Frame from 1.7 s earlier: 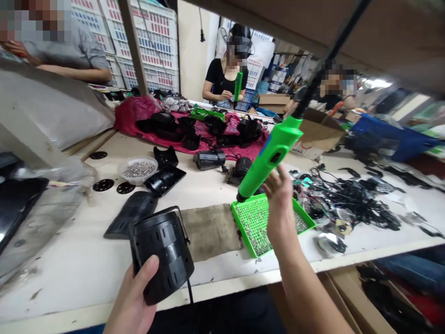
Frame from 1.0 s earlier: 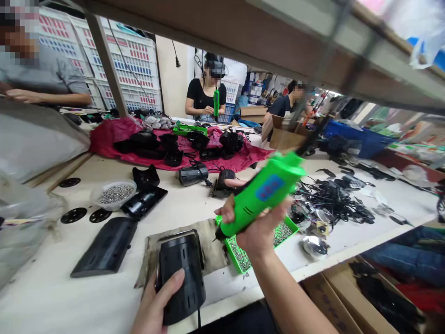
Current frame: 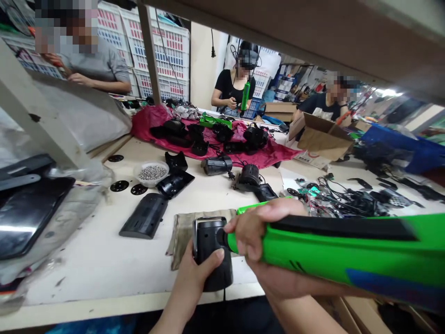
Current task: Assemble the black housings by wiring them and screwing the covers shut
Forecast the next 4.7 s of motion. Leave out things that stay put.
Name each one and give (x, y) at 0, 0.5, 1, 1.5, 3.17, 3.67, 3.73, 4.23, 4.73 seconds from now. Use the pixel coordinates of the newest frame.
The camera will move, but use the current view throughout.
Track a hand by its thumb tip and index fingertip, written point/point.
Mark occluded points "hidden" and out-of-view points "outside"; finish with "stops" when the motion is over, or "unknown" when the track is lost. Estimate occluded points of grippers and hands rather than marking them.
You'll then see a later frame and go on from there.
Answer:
green electric screwdriver: (341, 252) (322, 223) (340, 237) (343, 263) (246, 148) stops
black housing with bracket and cord: (213, 253) (215, 251) (215, 253) (212, 248) (159, 234) (170, 243) (169, 244) (167, 244) (165, 242)
left hand: (222, 245)/(211, 231) (224, 244)/(216, 230) (224, 247)/(217, 233) (220, 242)/(215, 233) (136, 230)/(153, 215) (149, 237)/(164, 222) (149, 237)/(164, 223) (154, 236)/(162, 229) (152, 236)/(163, 228)
right hand: (353, 243)/(276, 218) (312, 222)/(233, 210) (411, 280)/(277, 213) (329, 268)/(246, 266) (259, 228)/(253, 221) (207, 238)/(200, 232) (205, 237)/(200, 233) (191, 246)/(194, 248) (189, 247)/(191, 250)

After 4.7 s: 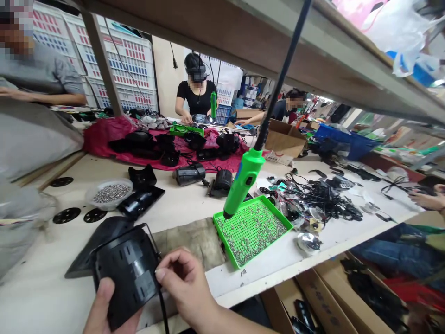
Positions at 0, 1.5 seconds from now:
green electric screwdriver: (243, 183) (210, 178)
black housing with bracket and cord: (128, 275) (160, 263)
left hand: (109, 272)/(126, 258) (147, 259)/(152, 249)
right hand: (154, 275)/(158, 277) (213, 174)/(200, 175)

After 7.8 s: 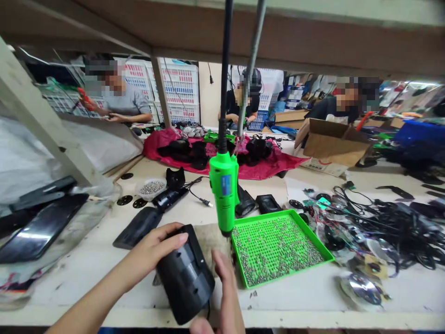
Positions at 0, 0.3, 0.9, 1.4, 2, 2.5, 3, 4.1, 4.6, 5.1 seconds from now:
green electric screwdriver: (224, 190) (224, 190) (224, 190) (221, 186) (235, 196) (254, 207) (260, 206) (288, 236) (249, 230) (274, 253)
black housing with wiring and cord: (185, 274) (201, 267) (182, 265) (182, 256) (182, 260) (182, 264) (183, 265) (189, 265) (188, 264) (185, 254)
left hand: (189, 232)/(191, 230) (169, 229)/(185, 220) (178, 267)/(181, 237) (178, 243)/(178, 234) (179, 247)/(177, 235) (182, 250)/(180, 234) (184, 250)/(181, 235) (195, 253)/(189, 236) (198, 253)/(191, 236) (191, 245)/(187, 233)
right hand: (195, 313)/(211, 261) (211, 280)/(216, 252) (194, 287)/(204, 246) (226, 176)/(209, 178) (234, 195)/(219, 187) (238, 227)/(221, 204) (282, 212)/(224, 189) (336, 276)/(239, 213) (257, 270)/(188, 216) (346, 301)/(226, 213)

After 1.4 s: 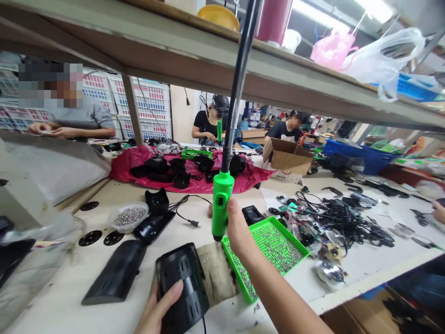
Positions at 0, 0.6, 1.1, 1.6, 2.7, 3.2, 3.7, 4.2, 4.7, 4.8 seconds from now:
green electric screwdriver: (221, 204) (237, 212) (261, 220) (264, 218) (296, 238) (277, 239) (306, 254) (300, 262) (292, 252) (295, 245)
black housing with wiring and cord: (182, 288) (183, 292) (186, 296) (186, 296) (194, 294) (195, 293) (188, 283) (189, 281) stops
left hand: (180, 272)/(171, 263) (182, 277)/(171, 265) (187, 279)/(176, 263) (189, 278)/(176, 263) (202, 279)/(187, 262) (204, 277)/(191, 261) (196, 270)/(184, 259) (196, 267)/(182, 260) stops
right hand: (234, 196)/(210, 198) (242, 212)/(221, 206) (257, 239)/(233, 222) (286, 220)/(232, 207) (330, 258)/(252, 227) (291, 266)/(213, 238) (342, 270)/(249, 229) (290, 265)/(240, 245) (278, 249)/(237, 246) (297, 255)/(240, 246)

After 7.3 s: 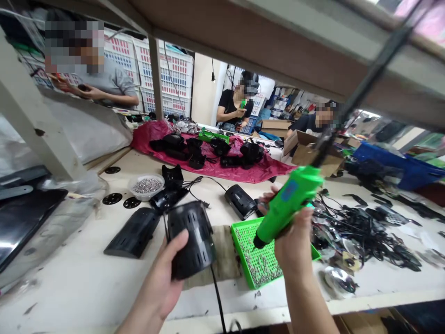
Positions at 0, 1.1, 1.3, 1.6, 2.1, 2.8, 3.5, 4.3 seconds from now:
green electric screwdriver: (287, 205) (258, 179) stops
black housing with wiring and cord: (190, 239) (196, 259) (196, 258) (189, 260) (189, 265) (189, 273) (189, 267) (186, 269)
black housing cover with bracket: hidden (204, 255) (204, 255) (216, 248) (221, 245) (224, 253) (227, 251) (228, 250)
right hand: (318, 212)/(287, 195) (192, 291)/(213, 232) (193, 289)/(214, 232) (209, 262)/(221, 226) (231, 248)/(222, 235) (236, 253)/(224, 244) (238, 247)/(224, 247) (242, 245)/(219, 249)

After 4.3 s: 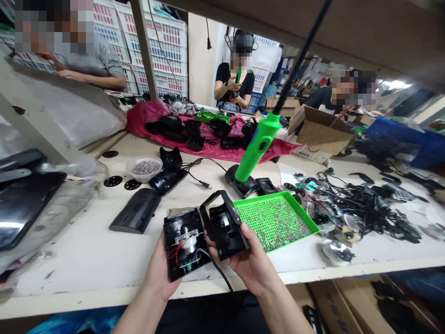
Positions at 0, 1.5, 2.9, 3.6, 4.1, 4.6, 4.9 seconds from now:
black housing cover with bracket: (225, 225) (202, 202) (207, 202) stops
left hand: (175, 227)/(194, 220) (172, 228)/(190, 219) (169, 223)/(194, 217) (194, 256)/(172, 216) (193, 254)/(172, 213) (197, 256)/(175, 211) (196, 257)/(176, 211)
right hand: (239, 221)/(217, 224) (204, 216)/(214, 192) (215, 250)/(206, 242) (205, 229)/(203, 229) (202, 228)/(205, 235) stops

